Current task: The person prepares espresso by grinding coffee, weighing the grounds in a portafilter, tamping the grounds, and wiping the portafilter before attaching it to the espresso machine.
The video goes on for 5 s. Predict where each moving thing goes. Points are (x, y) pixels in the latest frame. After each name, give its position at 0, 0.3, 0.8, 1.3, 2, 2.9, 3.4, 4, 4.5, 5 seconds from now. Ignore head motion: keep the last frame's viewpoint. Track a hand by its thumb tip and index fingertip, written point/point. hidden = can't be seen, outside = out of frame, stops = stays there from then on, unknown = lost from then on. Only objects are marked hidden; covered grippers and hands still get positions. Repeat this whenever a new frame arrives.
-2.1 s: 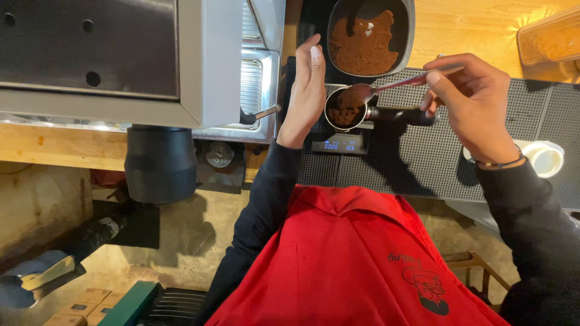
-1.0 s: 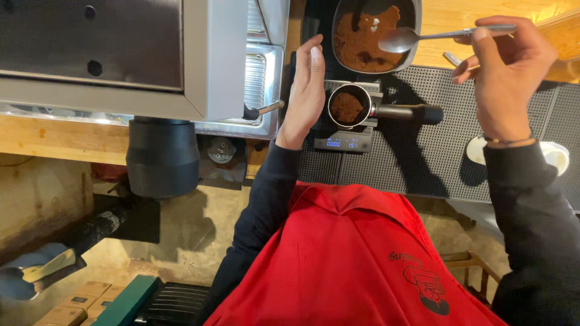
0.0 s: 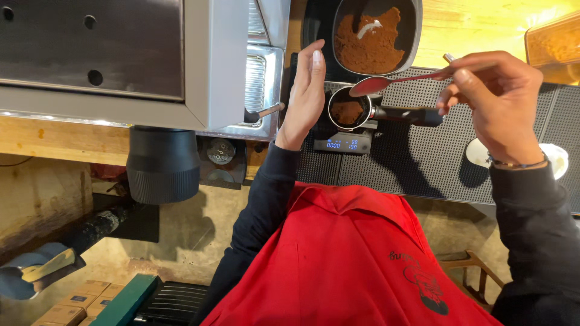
metal spoon: (399, 80) (436, 33) (397, 20) (415, 56) (393, 23) (393, 23) hidden hidden hidden hidden
black-handled portafilter with metal end cap: (379, 112) (379, 112) (379, 112) (379, 112) (379, 112) (371, 113) (243, 202) (225, 197) (235, 196) (225, 198)
dosing ring: (349, 108) (349, 108) (349, 108) (349, 108) (349, 108) (347, 102) (229, 185) (221, 180) (239, 180) (190, 192)
left hand: (317, 57)/(325, 44) (313, 60)/(321, 46) (311, 62)/(320, 47) (315, 63)/(326, 46) (318, 78)/(327, 58) (248, 202)/(265, 204) (202, 223)/(208, 207) (189, 227)/(198, 211) (250, 222)/(259, 217) (237, 221)/(232, 227)
right hand: (454, 71)/(453, 69) (479, 25)/(481, 22) (426, 14)/(421, 13) (461, 49)/(459, 47) (449, 37)/(492, 3) (381, 129)/(402, 131) (237, 216)/(248, 211) (225, 205)/(229, 214) (215, 200)/(221, 205) (197, 204)/(204, 175)

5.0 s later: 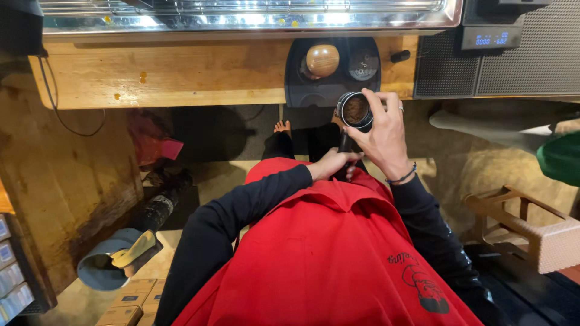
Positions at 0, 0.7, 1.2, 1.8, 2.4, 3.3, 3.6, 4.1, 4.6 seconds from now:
black-handled portafilter with metal end cap: (347, 132) (350, 130) (350, 130) (350, 131) (350, 132) (348, 131) (347, 130) (351, 138) (355, 144)
dosing ring: (355, 110) (438, 76) stops
round black coffee distributor: (362, 65) (362, 65) (364, 84) (350, 108) (362, 108) hidden hidden (368, 64) (368, 64)
wooden-handled tamper: (321, 61) (321, 61) (321, 61) (321, 61) (321, 61) (321, 61) (326, 78) (353, 112) (351, 106)
left hand: (362, 156)/(357, 163) (364, 157)/(358, 164) (366, 153)/(353, 162) (365, 157)/(359, 164) (366, 153)/(358, 163) (365, 153)/(355, 163) (366, 153)/(350, 164) (365, 164)/(360, 170) (366, 170)/(364, 173)
right hand: (347, 130)/(364, 89) (417, 80)/(437, 61) (368, 104)/(355, 71) (364, 94)/(361, 88) (360, 56)/(393, 86) (322, 95)/(321, 42) (329, 90)/(342, 85) (367, 134)/(355, 136) (351, 125)/(349, 122)

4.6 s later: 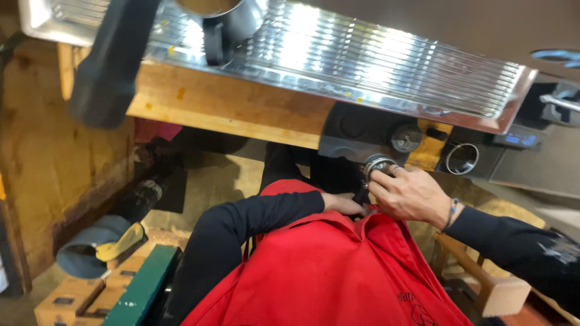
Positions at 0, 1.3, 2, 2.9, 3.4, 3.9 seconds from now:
black-handled portafilter with metal end cap: (365, 188) (369, 174) (345, 185) (349, 47) (411, 104) (421, 139)
wooden-handled tamper: (382, 170) (374, 131) stops
left hand: (370, 216)/(367, 217) (373, 212)/(371, 197) (386, 232)/(394, 204) (331, 137)/(273, 68) (364, 174)/(349, 112) (398, 182)/(383, 181)
right hand: (379, 192)/(377, 189) (373, 187)/(394, 184) (332, 217)/(332, 219) (343, 5)/(329, 21) (376, 86)/(404, 54) (387, 160)/(378, 159)

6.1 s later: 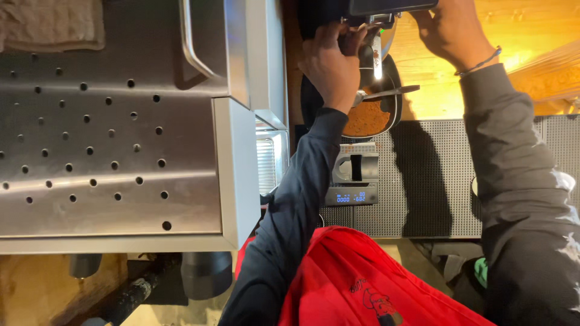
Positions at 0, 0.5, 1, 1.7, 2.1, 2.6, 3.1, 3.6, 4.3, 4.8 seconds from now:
left hand: (364, 31)/(349, 31) (358, 30)/(345, 28) (368, 81)/(357, 80) (302, 277)/(296, 298) (255, 254)/(266, 277) (170, 265)/(172, 286) (127, 266)/(146, 268) (119, 269)/(141, 270) (112, 271)/(130, 266) (127, 225)/(133, 227)

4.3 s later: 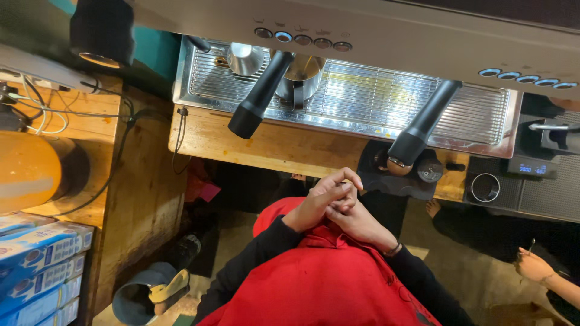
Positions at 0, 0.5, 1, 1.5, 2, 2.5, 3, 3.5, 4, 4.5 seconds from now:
steel pitcher with handle: (300, 77) (300, 77) (300, 77) (300, 77) (300, 77) (300, 77) (304, 80) (328, 84) (409, 95) (405, 91)
left hand: (350, 185)/(361, 185) (316, 152)/(317, 156) (323, 155)/(318, 159) (323, 154)/(318, 161) (322, 156)/(318, 160) (319, 161)/(312, 168) (325, 165)/(318, 170) stops
right hand: (326, 205)/(323, 209) (346, 216)/(327, 206) (314, 206)/(305, 197) (314, 202)/(306, 194) (316, 200)/(309, 196) (299, 113)/(298, 96) (308, 106)/(298, 107) (353, 111)/(344, 107) (413, 123)/(405, 123) (472, 134)/(508, 89)

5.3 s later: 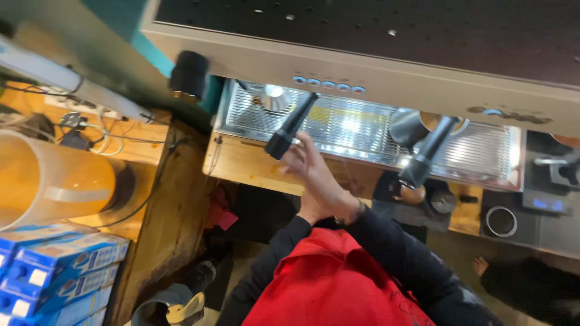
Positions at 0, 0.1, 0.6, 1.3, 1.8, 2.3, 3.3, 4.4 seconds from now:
black-handled portafilter: (291, 126) (294, 129) (295, 145) (164, 312) (176, 312) (179, 306) (129, 318) outside
yellow cloth: (186, 309) (186, 309) (186, 309) (186, 309) (197, 305) outside outside outside
left hand: (338, 191)/(330, 194) (343, 192)/(335, 194) (328, 217)/(323, 218) (213, 290)/(199, 312) (208, 301)/(211, 299) outside/(187, 324) outside outside
right hand: (292, 151)/(282, 141) (288, 111)/(285, 125) (269, 152)/(282, 164) (186, 314)/(194, 311) (191, 307)/(190, 297) (196, 302)/(195, 292) (168, 321)/(165, 320) outside

